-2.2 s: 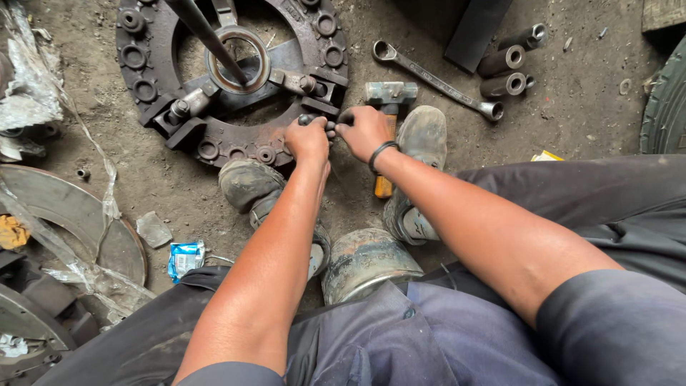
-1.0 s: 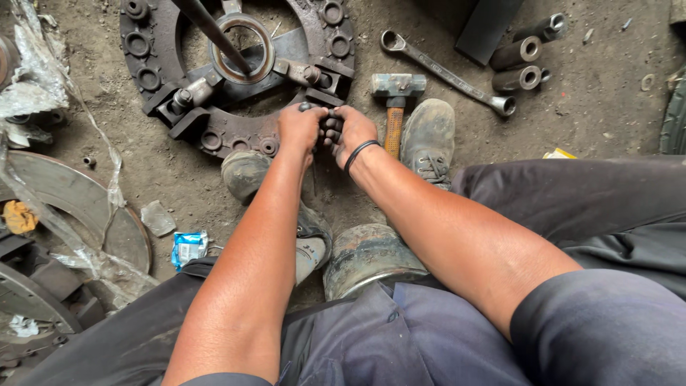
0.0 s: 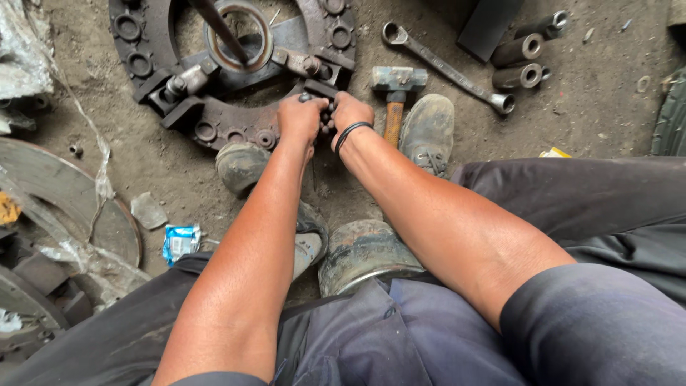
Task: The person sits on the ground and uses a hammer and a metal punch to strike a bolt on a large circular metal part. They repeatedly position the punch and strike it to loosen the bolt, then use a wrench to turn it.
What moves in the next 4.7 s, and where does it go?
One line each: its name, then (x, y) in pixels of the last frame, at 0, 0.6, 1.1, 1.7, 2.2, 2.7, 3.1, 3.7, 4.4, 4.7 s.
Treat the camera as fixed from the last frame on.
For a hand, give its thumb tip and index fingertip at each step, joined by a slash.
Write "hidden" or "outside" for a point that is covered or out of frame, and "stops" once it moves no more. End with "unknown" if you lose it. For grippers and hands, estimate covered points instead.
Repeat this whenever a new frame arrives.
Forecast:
dark-handled screwdriver: (307, 105) (308, 103) (334, 130) (334, 143) (308, 106) (381, 98) (376, 97) (369, 90) (369, 80) (363, 72)
left hand: (325, 99)/(324, 104) (327, 100)/(323, 105) (336, 94)/(333, 100) (324, 89)/(320, 96) (323, 89)/(312, 95) (331, 91)/(324, 96) (328, 91)/(321, 94) (323, 42)/(311, 45) (337, 78)/(337, 78) (310, 79)/(311, 82)
right hand: (338, 96)/(335, 105) (338, 96)/(337, 105) (348, 104)/(346, 112) (345, 121)/(348, 127) (310, 133)/(306, 136) (373, 118)/(375, 117) (373, 113)/(376, 109) (367, 108)/(370, 107) (349, 80)/(357, 81) (345, 78)/(347, 76)

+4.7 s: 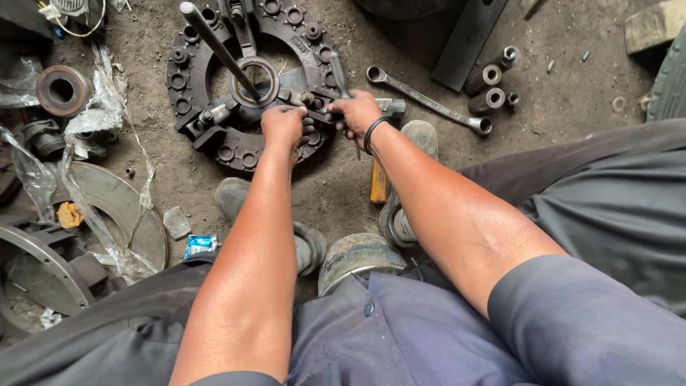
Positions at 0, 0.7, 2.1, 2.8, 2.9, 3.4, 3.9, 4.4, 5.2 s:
dark-handled screwdriver: (346, 101) (359, 94) (326, 99) (349, 77) (346, 77) (352, 71) (375, 29) (382, 48) (372, 77)
steel pivot pin: hidden hidden hidden hidden hidden (339, 85) (344, 50) (349, 51) (340, 90)
left hand: (304, 109)/(305, 112) (319, 128)/(311, 127) (307, 110)/(315, 113) (332, 118)/(334, 130) (331, 119)/(332, 127) (323, 112)/(328, 123) (326, 119)/(326, 128) (317, 92)/(321, 97) (320, 108)/(327, 95)
right hand: (331, 106)/(333, 105) (356, 107)/(351, 100) (319, 111)/(324, 110) (337, 86)/(345, 93) (334, 88)/(344, 94) (337, 78)/(343, 82) (356, 31)/(360, 35) (367, 35)/(370, 39) (353, 77)/(355, 71)

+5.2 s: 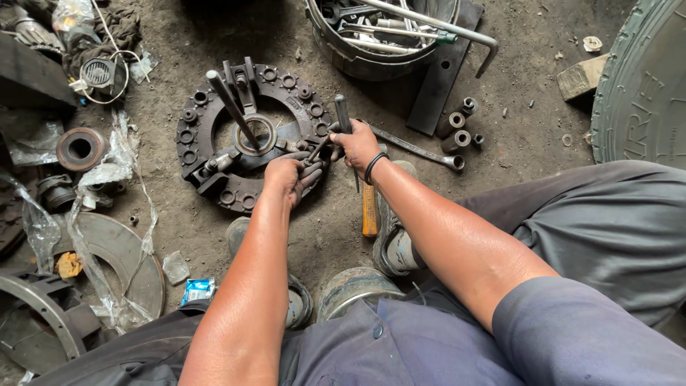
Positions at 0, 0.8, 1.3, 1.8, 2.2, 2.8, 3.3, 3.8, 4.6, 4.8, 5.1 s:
dark-handled screwdriver: (347, 135) (344, 144) (337, 164) (333, 162) (348, 150) (348, 137) (347, 147) (345, 154) (334, 160) (336, 161) (340, 161)
steel pivot pin: (319, 148) (313, 150) (301, 151) (302, 155) hidden hidden hidden hidden hidden hidden hidden
clutch release lever with bolt: (287, 141) (287, 141) (287, 141) (287, 141) (287, 141) (287, 141) (287, 141) (287, 141) (293, 144) (293, 145) (305, 146)
left hand: (302, 165)/(307, 153) (298, 151)/(301, 150) (307, 145)/(303, 152) (286, 149)/(292, 146) (295, 177)/(294, 179) outside outside/(258, 1) (297, 158)/(285, 154) (282, 153)/(277, 154) (281, 151)/(280, 152) (295, 145)/(295, 147)
right hand: (331, 136)/(332, 131) (330, 144)/(331, 141) (324, 155)/(323, 155) (319, 157)/(317, 158) (338, 154)/(340, 158) (339, 142)/(342, 147) (338, 152)/(344, 158) (328, 159)/(334, 162) (317, 155)/(321, 158) (319, 155)/(323, 160) (326, 159)/(330, 160)

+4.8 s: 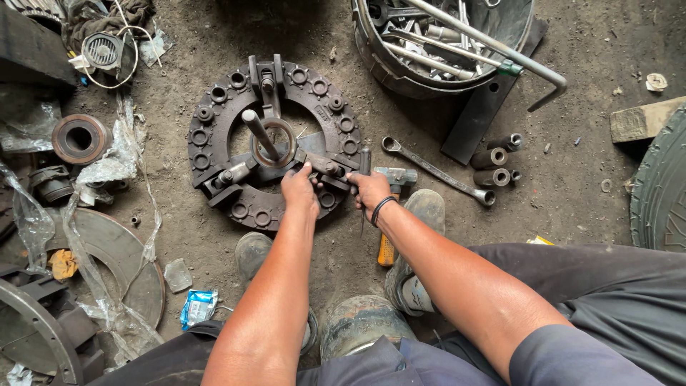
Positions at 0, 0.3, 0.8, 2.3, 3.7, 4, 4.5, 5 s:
dark-handled screwdriver: (364, 182) (368, 181) (387, 158) (374, 169) (388, 120) (373, 125) (369, 114) (361, 121)
clutch release lever with bolt: (325, 165) (338, 168) (346, 148) (336, 162) (375, 157) stops
left hand: (308, 162)/(307, 163) (325, 160)/(324, 161) (332, 137)/(326, 135) (307, 144)/(315, 154) (318, 207)/(329, 192) (326, 211)/(332, 195) (330, 213)/(335, 199) (335, 204)/(338, 182)
right hand: (348, 174)/(352, 179) (354, 178)/(358, 179) (379, 151)/(377, 156) (356, 164)/(358, 158) (373, 123)/(382, 126) (361, 132)/(367, 131) (358, 119)/(357, 115) (354, 130)/(357, 127)

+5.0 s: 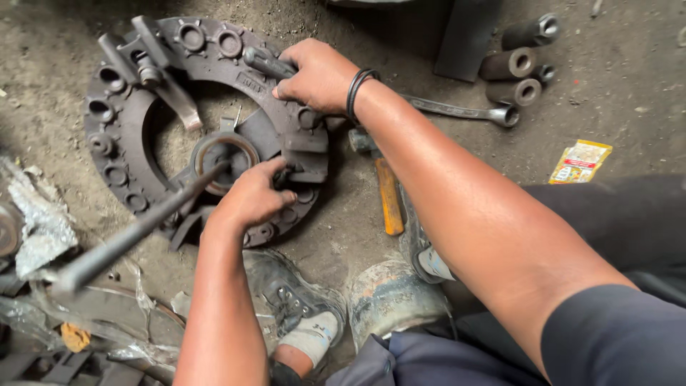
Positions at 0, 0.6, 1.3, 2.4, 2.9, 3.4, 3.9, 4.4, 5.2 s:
dark-handled screwdriver: (283, 72) (290, 93) (199, 187) (224, 173) (206, 192) (218, 178) (229, 176) (227, 184) (236, 172)
left hand: (293, 198)/(290, 163) (287, 160)/(268, 137) (212, 206)/(218, 210) (236, 192)/(239, 194) (212, 216)/(206, 219) (227, 201)/(221, 199) (238, 201)/(232, 197) (233, 205)/(229, 205) (241, 192)/(240, 189)
right hand: (276, 93)/(283, 82) (262, 106)/(284, 110) (286, 181)/(273, 152) (280, 192)/(266, 161) (281, 182)/(266, 148) (283, 182)/(267, 141) (279, 174)/(266, 141) (273, 165)/(268, 138) (277, 174)/(264, 140)

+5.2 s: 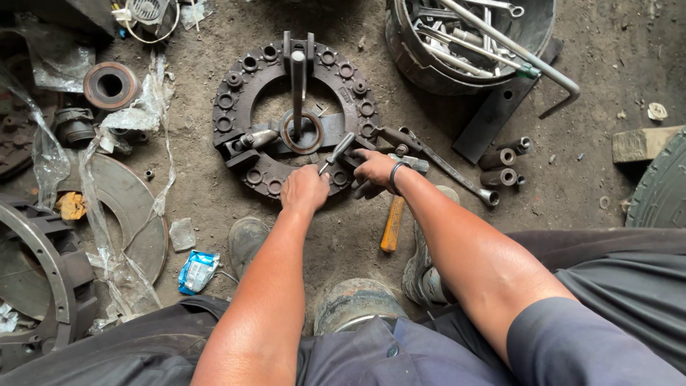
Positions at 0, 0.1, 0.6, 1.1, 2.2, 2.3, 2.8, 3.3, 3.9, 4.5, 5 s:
dark-handled screwdriver: (330, 161) (329, 160) (378, 149) (374, 165) (364, 107) (373, 98) (404, 103) (427, 30) (393, 127) (414, 146) (437, 149)
metal release ring with three tabs: (302, 133) (302, 133) (302, 133) (304, 130) (324, 46) (335, 28) (372, 106) outside hidden hidden hidden
left hand: (327, 175)/(321, 175) (327, 175)/(320, 176) (350, 172)/(342, 161) (300, 141)/(295, 144) (284, 54)/(290, 56) (293, 35)/(299, 36) (314, 33)/(313, 49) (319, 39)/(324, 55) (315, 41)/(313, 64) (246, 144)/(238, 151) (263, 152)/(234, 139)
right hand: (355, 177)/(350, 155) (357, 174)/(351, 155) (367, 134)/(366, 141) (360, 149)/(364, 154) (355, 79)/(357, 78) (364, 64)/(364, 67) (386, 90)/(384, 97) outside (388, 128)/(390, 126) (415, 147)/(417, 143) (426, 154)/(434, 149)

